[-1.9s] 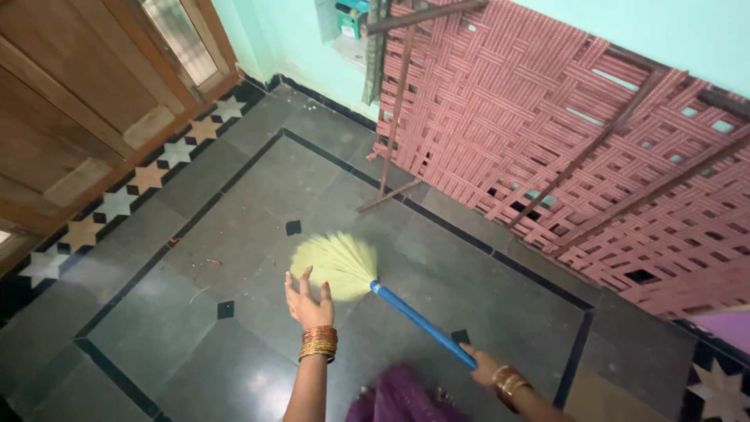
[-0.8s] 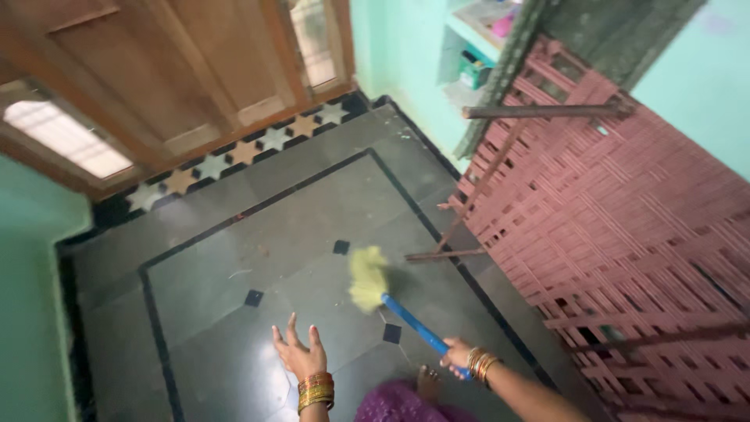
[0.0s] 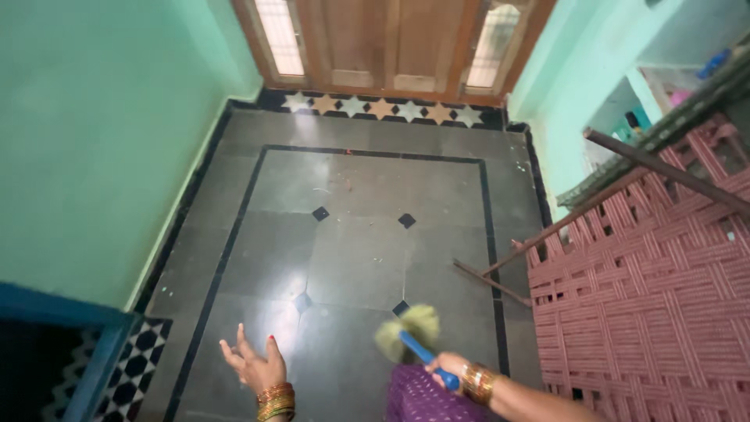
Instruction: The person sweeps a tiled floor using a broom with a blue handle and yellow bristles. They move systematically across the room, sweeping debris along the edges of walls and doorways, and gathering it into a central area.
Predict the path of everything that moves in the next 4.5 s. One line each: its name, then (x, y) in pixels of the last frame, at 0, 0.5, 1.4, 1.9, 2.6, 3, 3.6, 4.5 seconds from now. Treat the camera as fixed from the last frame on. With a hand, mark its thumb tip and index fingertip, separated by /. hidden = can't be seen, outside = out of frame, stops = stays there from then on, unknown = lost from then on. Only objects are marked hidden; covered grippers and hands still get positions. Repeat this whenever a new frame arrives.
broom with blue handle and yellow bristles: (411, 342) (387, 267) outside (356, 332) outside outside (212, 418) (223, 348)
left hand: (272, 338)/(239, 325) (277, 387)/(254, 377) outside outside outside outside outside outside
right hand: (419, 366)/(423, 370) (434, 343)/(434, 320) outside (425, 389)/(405, 381) outside (404, 409)/(387, 403) outside (293, 338)/(281, 343)

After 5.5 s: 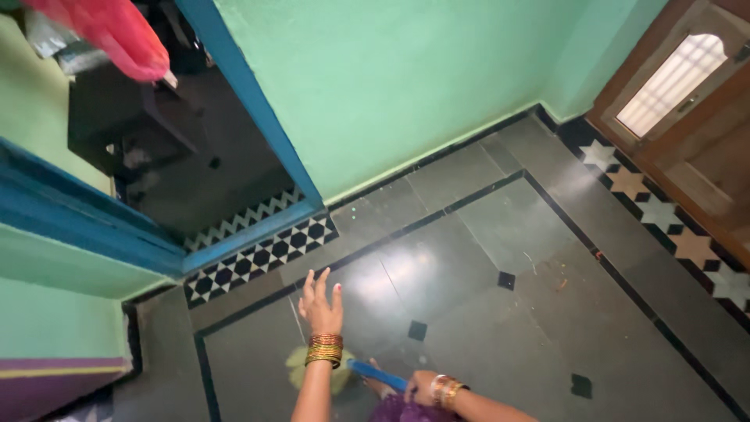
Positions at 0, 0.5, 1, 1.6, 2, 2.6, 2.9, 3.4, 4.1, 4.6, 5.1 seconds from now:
broom with blue handle and yellow bristles: (355, 367) (407, 253) (298, 237) (385, 184) (356, 204) (369, 245) (442, 200) (366, 267) (446, 220) (337, 251) (350, 232)
left hand: (339, 286)/(327, 269) (278, 243)/(269, 230) (279, 237)/(271, 225) (273, 230)/(265, 218) (274, 230)/(269, 218) (281, 226)/(274, 212) (290, 232)/(284, 218) (320, 229)/(313, 214) (337, 227)/(327, 212) (321, 207)/(311, 191) (274, 193)/(266, 178)
right hand: (415, 398)/(400, 401) (400, 333)/(393, 323) (338, 298)/(328, 287) (391, 230)/(386, 221) (365, 277)/(360, 266) (414, 293)/(402, 288) (430, 253)/(427, 251) (430, 328)/(414, 322) (467, 270)/(461, 268) (401, 293)/(389, 293) (394, 274)/(386, 266)

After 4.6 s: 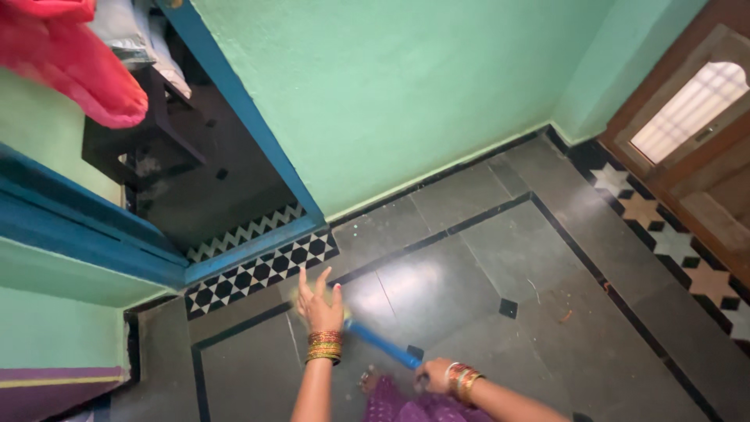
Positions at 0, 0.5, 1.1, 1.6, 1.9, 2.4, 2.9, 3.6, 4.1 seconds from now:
broom with blue handle and yellow bristles: (355, 328) (370, 304) (349, 273) (348, 233) (433, 198) (341, 237) (342, 238) (433, 223) (401, 283)
left hand: (340, 288)/(329, 269) (288, 267)/(280, 250) (267, 240)/(260, 222) (272, 236)/(266, 222) (282, 237)/(278, 227) (283, 229)/(279, 223) (281, 230)/(279, 222) (310, 227)/(305, 215) (269, 199)/(265, 181)
right hand: (428, 386)/(414, 382) (419, 360)/(410, 347) (411, 373)/(391, 352) (409, 302)/(392, 293) (440, 261)/(439, 251) (410, 293)/(390, 289) (378, 287)/(369, 281) (427, 275)/(421, 270) (404, 278)/(402, 262)

